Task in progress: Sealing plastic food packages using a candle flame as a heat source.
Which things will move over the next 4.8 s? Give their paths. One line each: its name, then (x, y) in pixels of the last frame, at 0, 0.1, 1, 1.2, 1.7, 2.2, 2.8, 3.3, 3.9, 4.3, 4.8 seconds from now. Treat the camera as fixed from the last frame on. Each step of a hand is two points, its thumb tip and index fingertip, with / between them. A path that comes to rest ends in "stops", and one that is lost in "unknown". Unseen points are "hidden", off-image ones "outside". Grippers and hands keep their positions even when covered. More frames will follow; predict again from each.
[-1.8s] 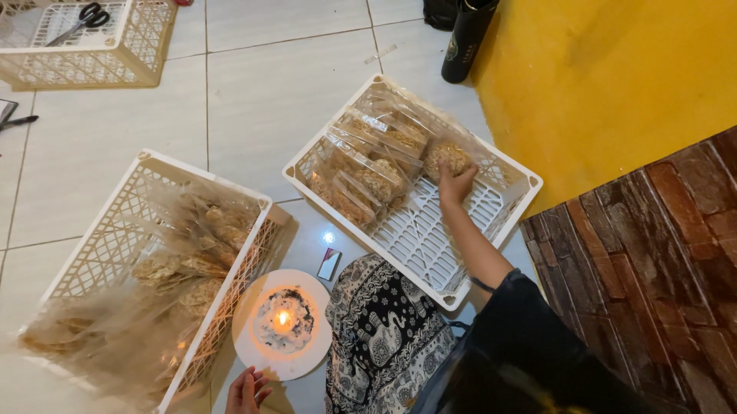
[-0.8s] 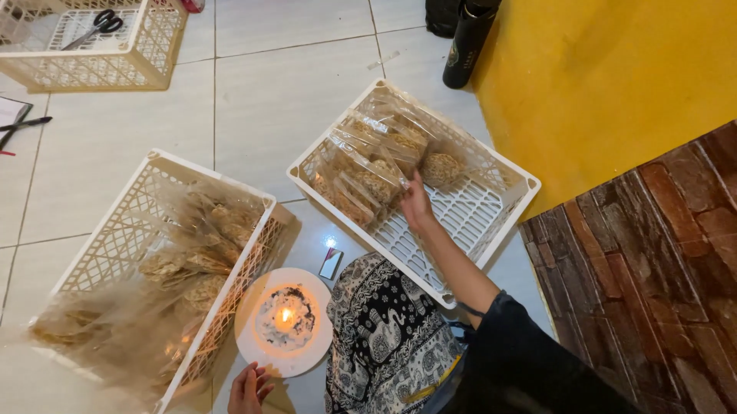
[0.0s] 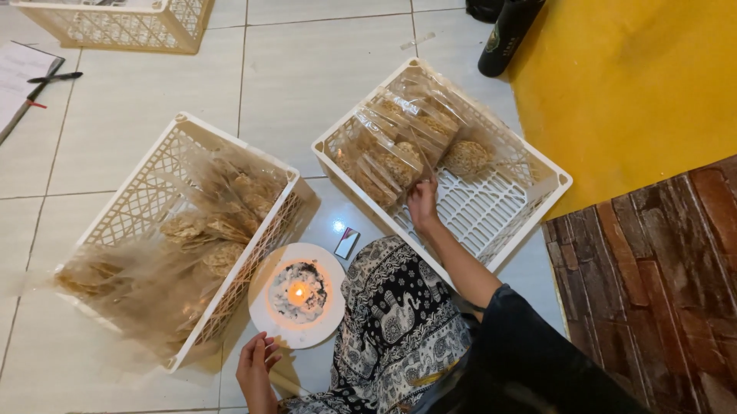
clear plastic packet of round crackers: hidden hidden hidden hidden (147, 285) (154, 278) (97, 361) (266, 369) (273, 353) (292, 358) (288, 355)
left hand: (257, 342)/(265, 335) (256, 343)/(264, 336) (169, 371)/(173, 361) (163, 370)/(166, 358) (179, 357)/(181, 348) (177, 361)/(177, 350) (154, 387)/(150, 378) (280, 371)/(269, 348) (285, 367)/(265, 344) (267, 354)/(270, 349) (249, 359)/(255, 350)
right hand: (417, 185)/(427, 168) (414, 187)/(427, 168) (263, 206)/(240, 210) (181, 254)/(154, 257) (114, 277)/(110, 261) (121, 263)/(116, 255) (124, 322)/(93, 305) (261, 328)/(239, 333) (283, 349)/(279, 334) (295, 345)/(289, 335) (297, 320)/(292, 315)

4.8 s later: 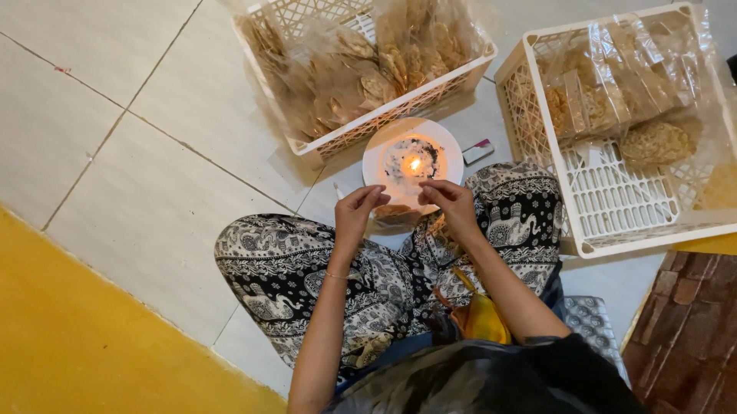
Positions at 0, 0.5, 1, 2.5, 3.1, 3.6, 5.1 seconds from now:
left hand: (377, 191)/(383, 187) (370, 187)/(370, 171) (374, 188)/(377, 174) (415, 186)/(408, 187) (411, 190)/(410, 196) (408, 191)/(404, 199) (388, 193)/(390, 196)

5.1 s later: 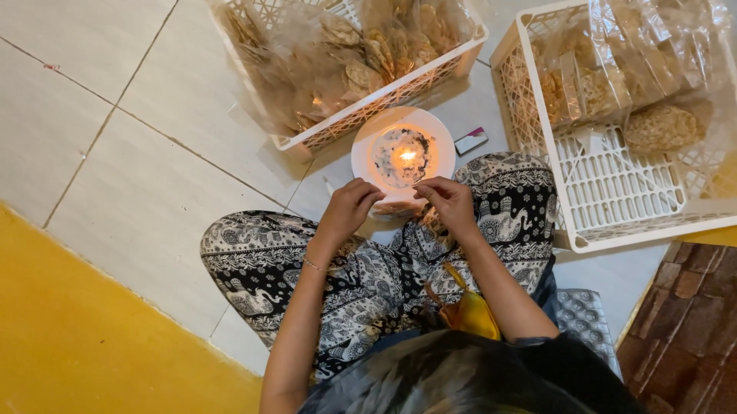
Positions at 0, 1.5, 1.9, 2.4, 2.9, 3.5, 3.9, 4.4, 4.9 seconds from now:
clear plastic packet of round crackers: (395, 209) (403, 211) (403, 211) (404, 214) (397, 217) (394, 220) (393, 217) (395, 219) (410, 221)
left hand: (379, 195)/(382, 198) (402, 192)/(397, 187) (400, 192)/(396, 195) (402, 199)/(398, 204) (385, 203)/(380, 209) (374, 205)/(376, 210) (374, 199)/(371, 209) (370, 195)/(365, 209) (409, 202)/(403, 192)

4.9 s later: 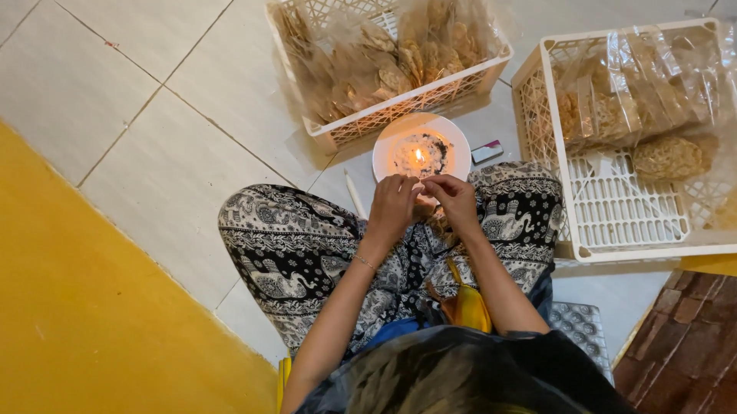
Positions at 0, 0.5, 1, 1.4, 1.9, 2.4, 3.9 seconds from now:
left hand: (423, 188)/(418, 178) (422, 182)/(417, 183) (423, 181)/(420, 182) (414, 177)/(412, 181) (398, 174)/(398, 181) (394, 177)/(397, 179) (420, 180)/(413, 189)

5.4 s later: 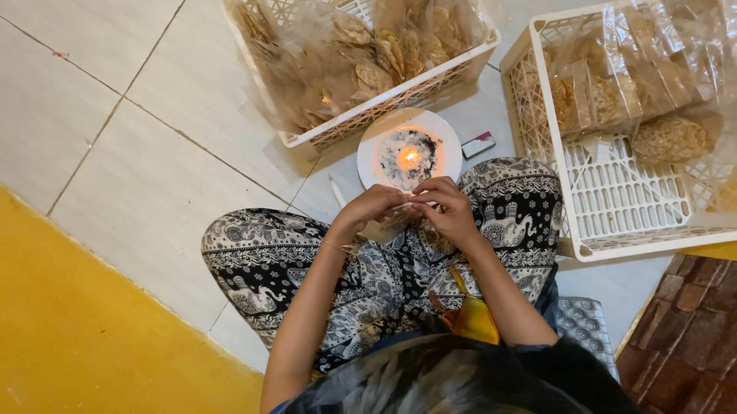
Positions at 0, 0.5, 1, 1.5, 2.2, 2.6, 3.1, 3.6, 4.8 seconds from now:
clear plastic packet of round crackers: (394, 220) (402, 217) (413, 206) (413, 206) (405, 205) stops
left hand: (404, 195)/(406, 205) (410, 199)/(406, 202) (404, 191)/(407, 193) (407, 191)/(408, 192) (392, 192)/(392, 192) (391, 188)/(394, 189) (386, 189)/(388, 189) (381, 186)/(383, 183) (411, 189)/(403, 194)
right hand: (413, 201)/(411, 198) (417, 199)/(413, 197) (435, 180)/(424, 169) (421, 188)/(416, 185) (425, 184)/(419, 183) (425, 185)/(419, 183) (426, 183)/(421, 182) (430, 178)/(424, 178) (411, 191)/(409, 186)

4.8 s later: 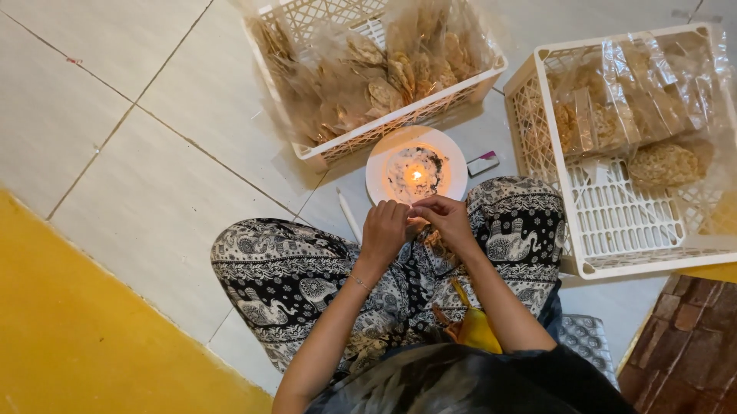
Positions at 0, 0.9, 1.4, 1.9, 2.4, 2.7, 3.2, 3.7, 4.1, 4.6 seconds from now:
clear plastic packet of round crackers: (411, 224) (414, 223) (412, 229) (413, 241) (424, 264) (426, 269) (416, 277) (405, 255) (410, 265) (399, 274)
left hand: (416, 207)/(408, 211) (413, 209)/(407, 211) (411, 215)/(407, 216) (409, 227)/(407, 232) (415, 251)/(416, 258) (414, 256)/(417, 262) (405, 255)/(409, 261) (400, 240)/(399, 245) (406, 262)/(406, 264) (397, 269)/(397, 274)
right hand: (415, 209)/(414, 204) (425, 199)/(417, 200) (416, 212)/(413, 210) (425, 217)/(414, 217) (434, 235)/(421, 230) (434, 238)/(421, 231) (429, 247)/(413, 241) (412, 231)/(404, 229) (376, 204)/(368, 200) (359, 220)/(354, 215)

